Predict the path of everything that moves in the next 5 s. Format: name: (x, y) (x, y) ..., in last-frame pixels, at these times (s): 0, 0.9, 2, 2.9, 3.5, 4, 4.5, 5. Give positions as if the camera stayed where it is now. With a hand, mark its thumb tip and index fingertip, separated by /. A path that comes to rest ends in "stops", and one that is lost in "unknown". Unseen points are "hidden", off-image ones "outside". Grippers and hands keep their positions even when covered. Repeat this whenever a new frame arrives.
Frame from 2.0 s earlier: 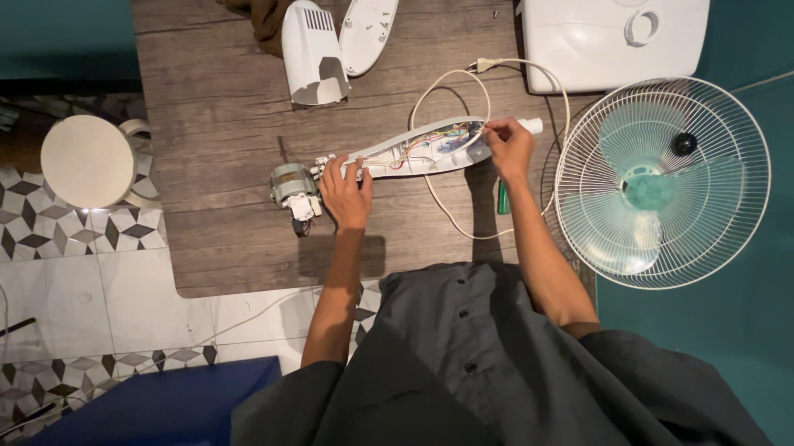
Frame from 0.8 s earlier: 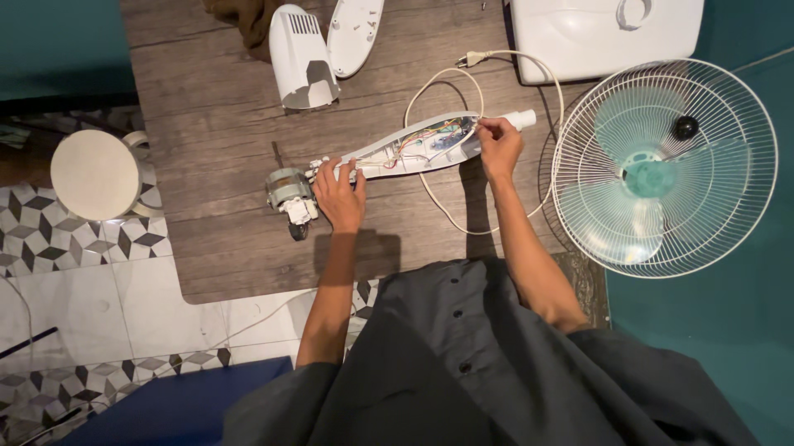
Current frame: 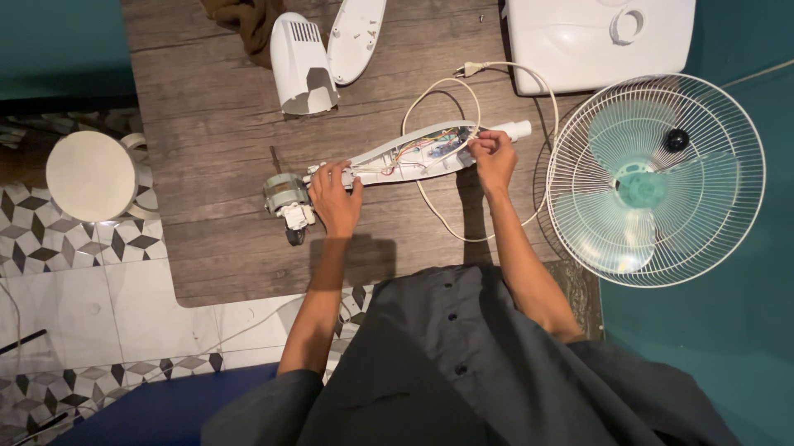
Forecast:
white fan neck housing with motor: (402, 159) (400, 161) (394, 165) (379, 179) (372, 176) stops
cream power cord with plug: (541, 208) (542, 206) (535, 219) (557, 97) (483, 93) (468, 94) (480, 115) (473, 114)
left hand: (358, 180)/(347, 162) (360, 185)/(344, 159) (346, 193)/(343, 161) (323, 197)/(331, 170) (317, 194)/(326, 166) stops
right hand: (472, 142)/(481, 136) (482, 141)/(486, 138) (430, 229)/(437, 205) (559, 149)/(565, 141) (494, 119)/(496, 116) (417, 113)/(420, 101) (447, 168)/(459, 162) (440, 164)/(451, 156)

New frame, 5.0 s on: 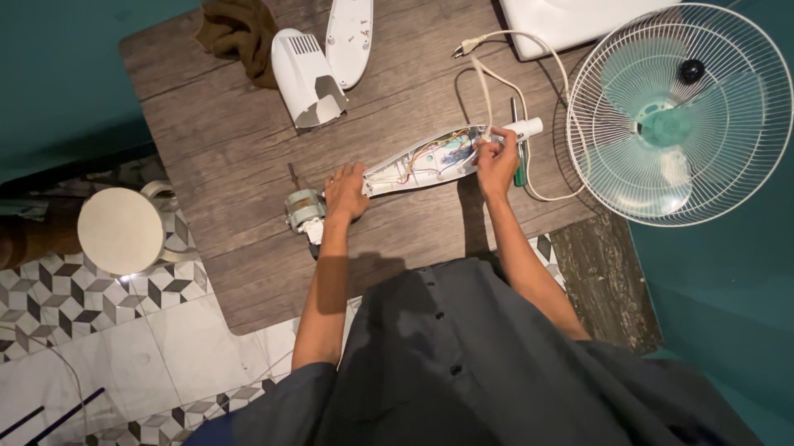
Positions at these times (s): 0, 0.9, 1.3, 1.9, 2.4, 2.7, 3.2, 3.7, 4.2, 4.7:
cream power cord with plug: (509, 84) (507, 84) (508, 84) (508, 84) (503, 81) (501, 80) (494, 78) (501, 83) stops
right hand: (482, 141)/(492, 131) (482, 132)/(488, 128) (490, 128)/(493, 126) (491, 125)/(495, 121) (491, 118)/(493, 117) (489, 114)/(493, 116) (494, 116)/(491, 110) (499, 112)/(496, 111) (490, 122)/(495, 118) (495, 121)/(497, 115)

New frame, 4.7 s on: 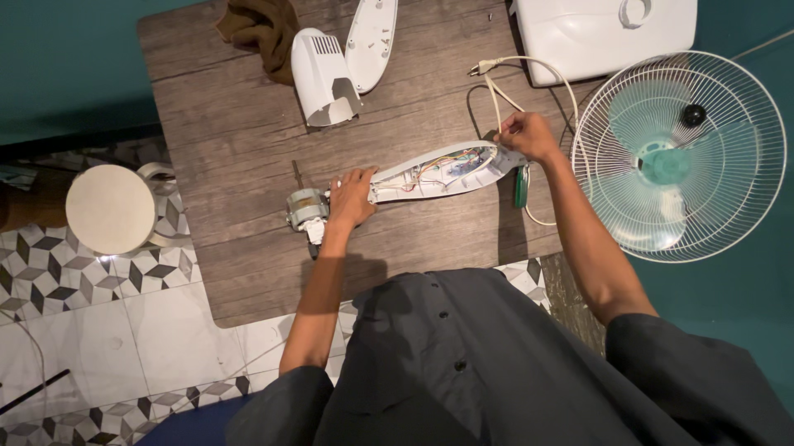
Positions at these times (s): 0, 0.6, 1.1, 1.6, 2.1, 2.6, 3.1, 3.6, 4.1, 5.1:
cream power cord with plug: (510, 102) (514, 105) (516, 110) (527, 111) stops
small metal screw: hidden hidden hidden hidden hidden hidden hidden (411, 45) (418, 46) (431, 47)
left hand: (374, 208)/(375, 166) (374, 214)/(375, 169) (378, 217)/(376, 171) (407, 146)/(393, 105) (409, 100)/(386, 71) (404, 94)/(384, 66) (407, 103)/(388, 71) (407, 108)/(388, 72) (408, 109)/(390, 71) (407, 111)/(391, 80)
right hand: (500, 137)/(503, 132) (522, 117)/(519, 118) (533, 118)/(528, 118) (467, 72)/(466, 70) (382, 43)/(377, 31) (387, 40)/(385, 39) (387, 45)/(384, 42) (418, 45)/(416, 41) (399, 38)/(396, 31) (386, 73)/(378, 53)

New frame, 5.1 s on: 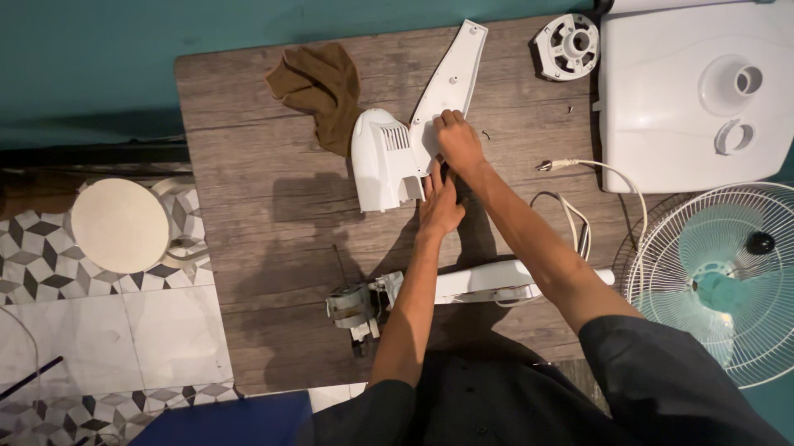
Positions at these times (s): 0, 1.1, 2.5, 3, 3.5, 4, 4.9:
long white plastic cover panel: (447, 94) (453, 99) (524, 325) (523, 289) (520, 286) (528, 281) (523, 271)
left hand: (465, 204)/(452, 164) (465, 187)/(458, 161) (460, 354)/(461, 326) (458, 319)/(452, 301) (460, 313)/(456, 297) (469, 309)/(459, 293) (464, 304)/(450, 289)
right hand: (445, 146)/(441, 124) (527, 167)/(522, 160) (620, 356)/(606, 347) (621, 331)/(614, 323) (605, 320)/(608, 305) (607, 315)/(611, 296) (593, 310)/(612, 287)

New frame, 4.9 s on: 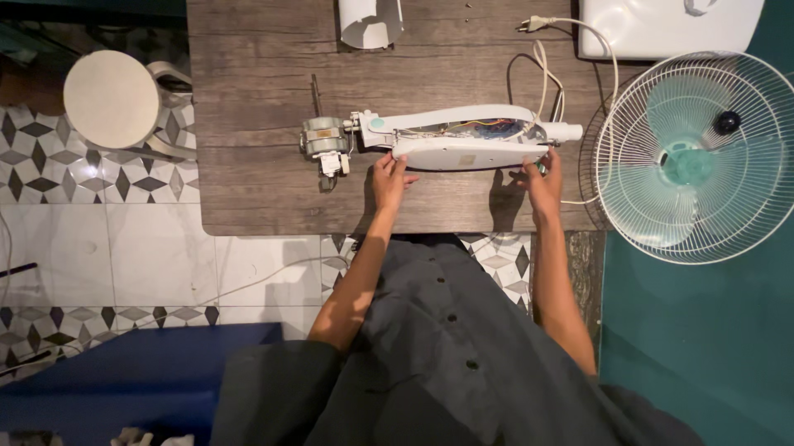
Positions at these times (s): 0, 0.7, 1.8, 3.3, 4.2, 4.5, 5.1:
long white plastic cover panel: (468, 154) (467, 146) (471, 161) (475, 165) (466, 154) (463, 156) (465, 188)
left hand: (402, 156)/(393, 154) (403, 156)/(393, 153) (406, 172)/(393, 161) (417, 171)/(411, 165) (373, 154)/(376, 122) (372, 153)/(375, 120) (372, 144)/(374, 116)
right hand: (526, 163)/(546, 146) (526, 156)/(548, 139) (538, 178)/(550, 159) (471, 191)/(472, 145) (465, 182)/(463, 131) (466, 185)/(464, 129) (472, 146)/(480, 134)

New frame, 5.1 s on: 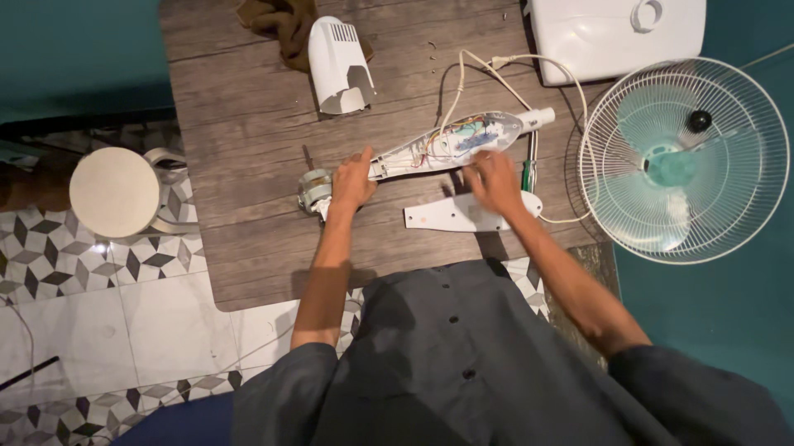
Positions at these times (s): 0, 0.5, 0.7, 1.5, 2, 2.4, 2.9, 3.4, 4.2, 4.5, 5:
right hand: (465, 171)/(471, 159) (456, 88)/(457, 92) (461, 103)/(462, 103) (496, 110)/(495, 114) (468, 98)/(473, 92) (499, 120)/(508, 110) (503, 121)/(502, 110) (502, 112)/(504, 102) (497, 113)/(499, 111) stops

